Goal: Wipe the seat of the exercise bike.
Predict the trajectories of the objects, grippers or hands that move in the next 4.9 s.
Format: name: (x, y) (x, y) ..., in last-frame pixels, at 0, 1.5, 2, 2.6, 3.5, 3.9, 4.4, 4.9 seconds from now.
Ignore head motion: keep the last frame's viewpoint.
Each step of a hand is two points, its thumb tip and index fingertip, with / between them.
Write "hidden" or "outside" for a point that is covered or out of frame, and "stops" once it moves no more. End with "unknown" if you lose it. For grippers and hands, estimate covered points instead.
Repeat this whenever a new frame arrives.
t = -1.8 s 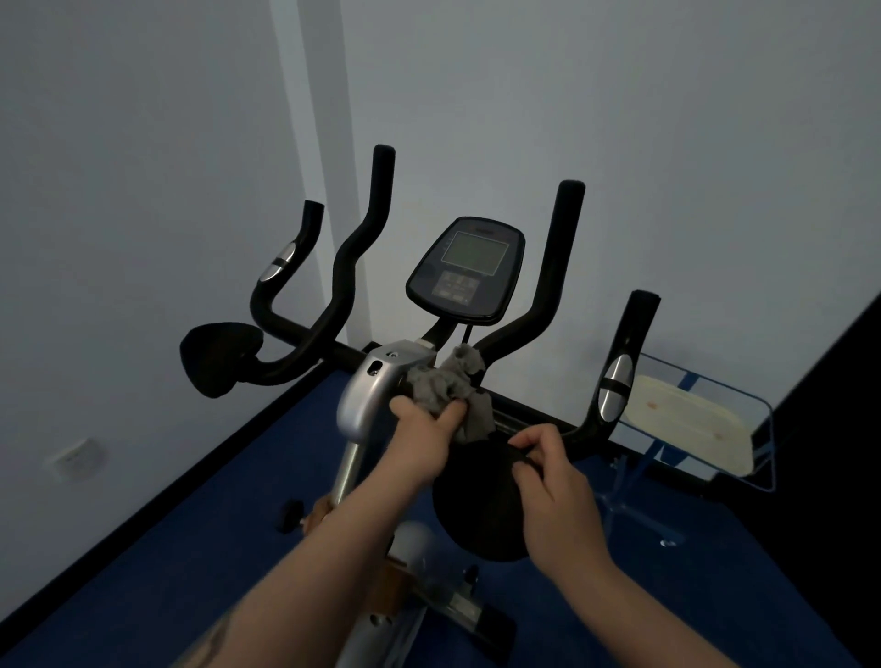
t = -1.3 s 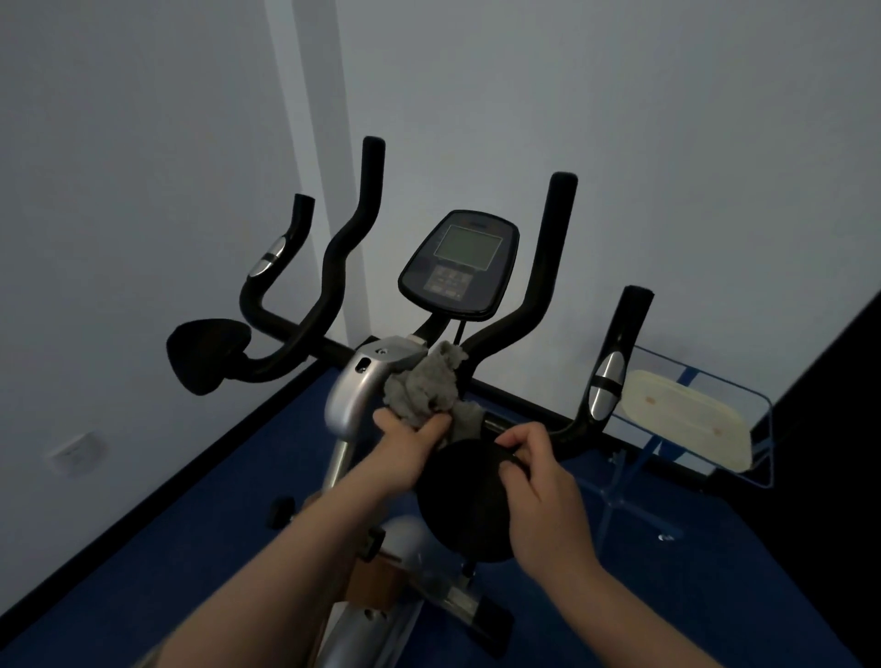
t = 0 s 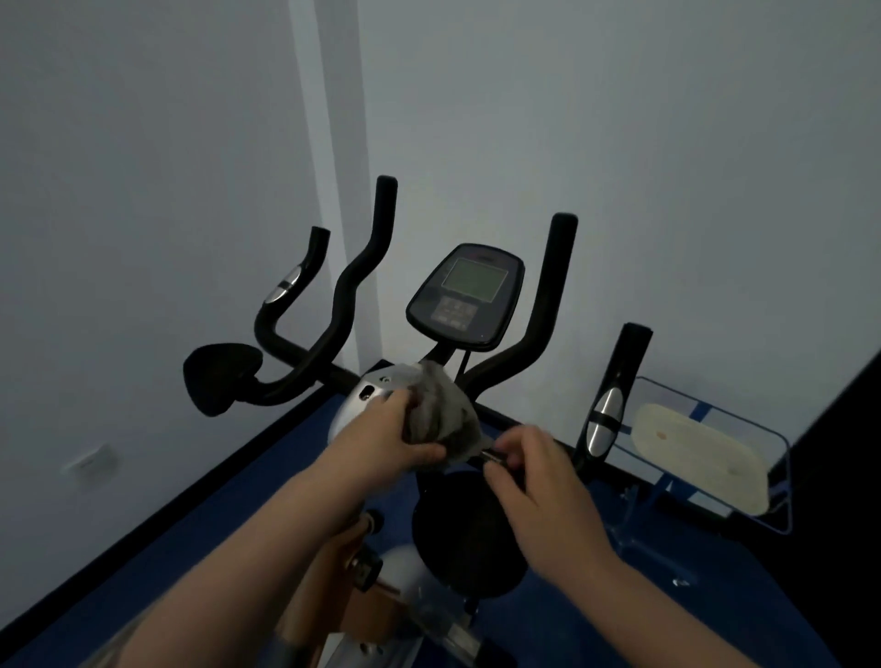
gray cleaning cloth: (439, 413) (490, 364) (467, 408) (496, 340) (448, 416) (466, 397) (464, 391) (494, 346)
left hand: (443, 446)/(424, 395) (452, 376)/(441, 373) (443, 357)/(431, 351) (424, 429)/(430, 407) (406, 454)/(418, 466) (410, 458)/(425, 470) (430, 413)/(434, 414) (463, 393)/(456, 371)
right hand: (483, 461)/(488, 454) (489, 284)/(502, 285) (458, 356)/(472, 363) (492, 276)/(488, 274) (438, 405)/(431, 394) (446, 372)/(438, 367) (450, 378)/(452, 368) (490, 338)/(495, 333)

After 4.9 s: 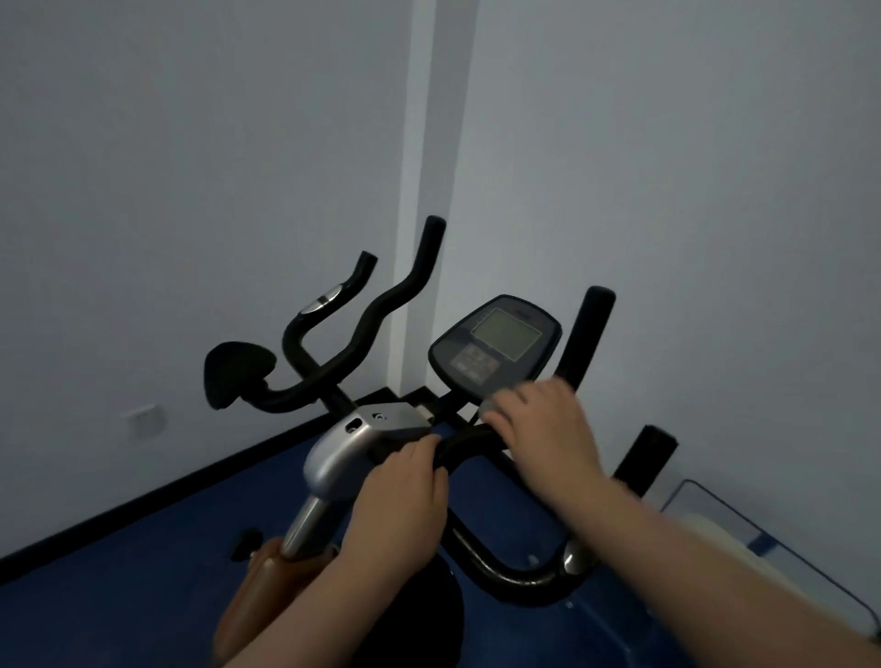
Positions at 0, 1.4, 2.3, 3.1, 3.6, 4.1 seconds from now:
gray cleaning cloth: (493, 410) (579, 379) (595, 358) (634, 327) (617, 337) (607, 319)
left hand: (444, 454)/(445, 427) (539, 390)/(533, 385) (495, 417)/(506, 365) (495, 415)/(502, 367) (493, 418)/(501, 368) (521, 401)/(505, 399)
right hand: (489, 401)/(499, 397) (562, 371)/(564, 363) (576, 364)/(590, 355) (626, 302)/(639, 296) (597, 330)/(618, 322) (593, 323)/(602, 306)

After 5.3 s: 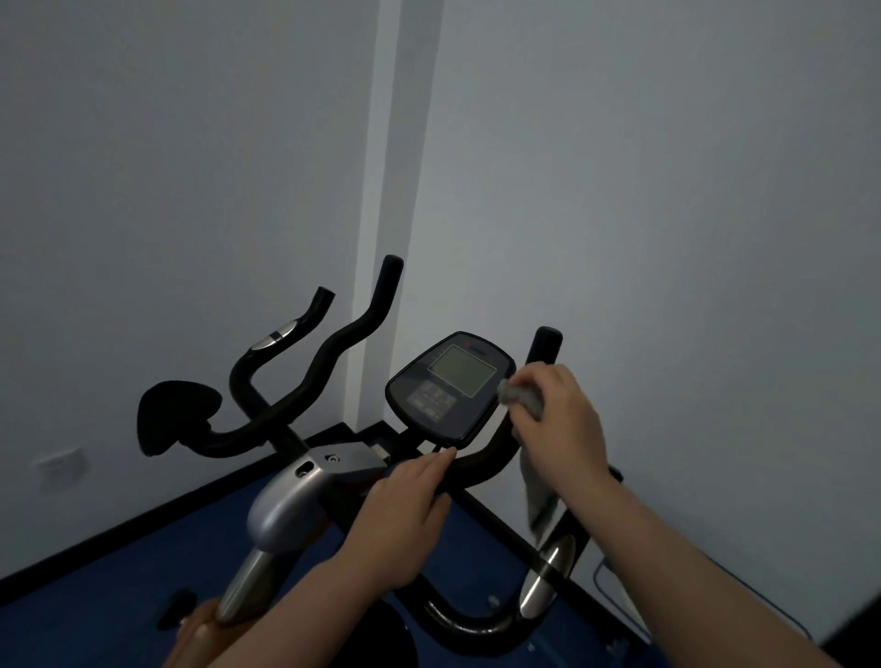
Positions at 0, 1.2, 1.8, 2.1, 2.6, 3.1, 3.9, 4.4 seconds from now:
gray cleaning cloth: (527, 427) (405, 503) (433, 492) (387, 510) (539, 407) (479, 463) (458, 519) (405, 580)
left hand: (451, 486)/(456, 432) (334, 551)/(359, 534) (300, 572)/(336, 560) (302, 577)/(335, 560) (372, 539)/(382, 518) (357, 553)/(372, 541) (332, 563)/(352, 556) (328, 565)/(344, 560)
right hand: (512, 402)/(508, 392) (394, 507)/(377, 481) (416, 485)/(394, 463) (374, 510)/(365, 488) (526, 417)/(537, 395) (468, 474)/(476, 452) (417, 515)/(415, 492) (406, 565)/(410, 556)

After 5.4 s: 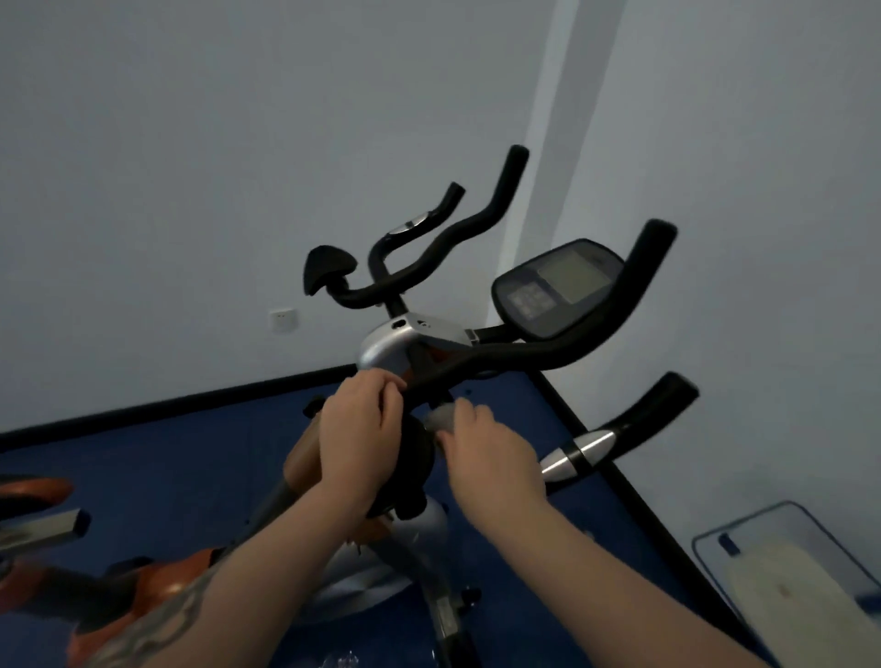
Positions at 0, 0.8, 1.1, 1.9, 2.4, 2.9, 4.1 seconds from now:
gray cleaning cloth: (442, 420) (571, 436) (517, 476) (653, 380) (648, 375) (658, 363) (627, 425)
left hand: (390, 386)/(406, 391) (463, 421)/(465, 440) (462, 422)/(460, 443) (476, 407)/(465, 437) (474, 402)/(469, 432) (475, 402)/(464, 434) (481, 411)/(471, 438)
right hand: (441, 426)/(458, 397) (588, 421)/(578, 409) (534, 443)/(537, 446) (667, 348)/(661, 347) (650, 345)/(646, 356) (653, 352)/(666, 339) (632, 427)/(677, 411)

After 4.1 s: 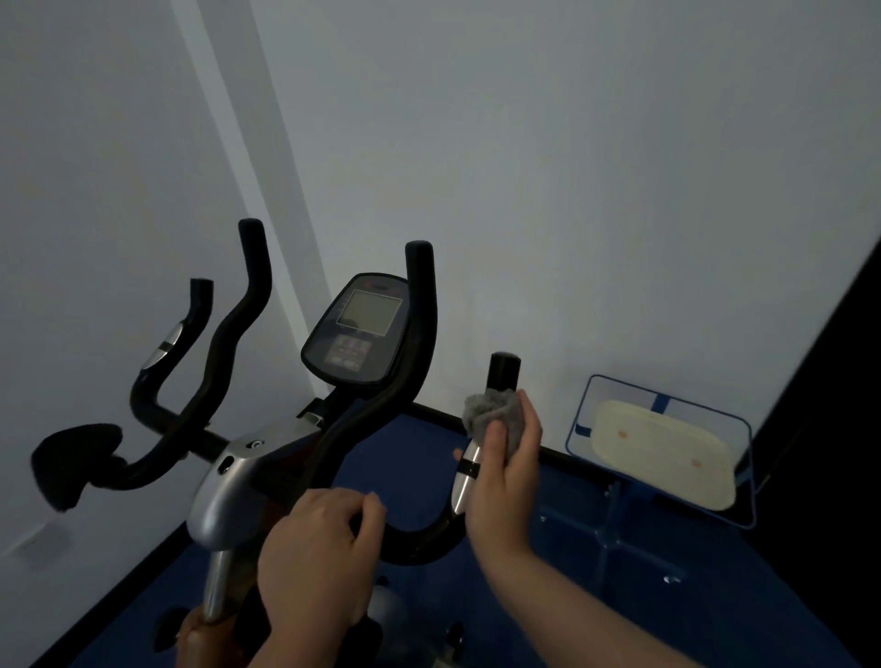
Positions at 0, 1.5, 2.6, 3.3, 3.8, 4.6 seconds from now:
gray cleaning cloth: (493, 417) (472, 532) (436, 507) (465, 490) (516, 362) (496, 386)
left hand: (374, 493)/(381, 525) (420, 499)/(425, 469) (416, 444)/(401, 466) (443, 452)/(445, 451) (367, 482)/(379, 484) (357, 506)/(369, 497)
right hand: (497, 416)/(516, 382) (465, 457)/(487, 472) (478, 453)/(481, 461) (473, 413)/(452, 459) (482, 403)/(480, 375) (461, 398)/(480, 404)

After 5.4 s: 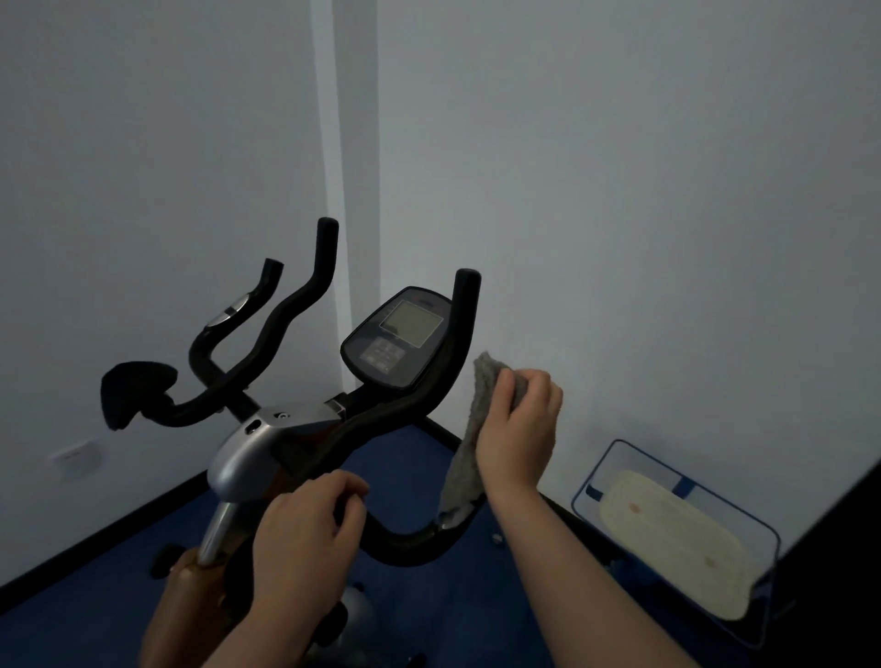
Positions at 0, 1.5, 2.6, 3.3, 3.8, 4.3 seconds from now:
gray cleaning cloth: (479, 427) (477, 451) (406, 521) (362, 530) (375, 537) (395, 548)
left hand: (357, 497)/(370, 492) (360, 497)/(374, 491) (301, 517)/(292, 509) (266, 510)/(275, 499) (274, 512)/(284, 498) (268, 515)/(285, 504)
right hand: (516, 370)/(507, 383) (496, 413)/(520, 400) (394, 541)/(418, 530) (366, 533)/(373, 520) (354, 532)/(377, 514) (400, 557)/(390, 520)

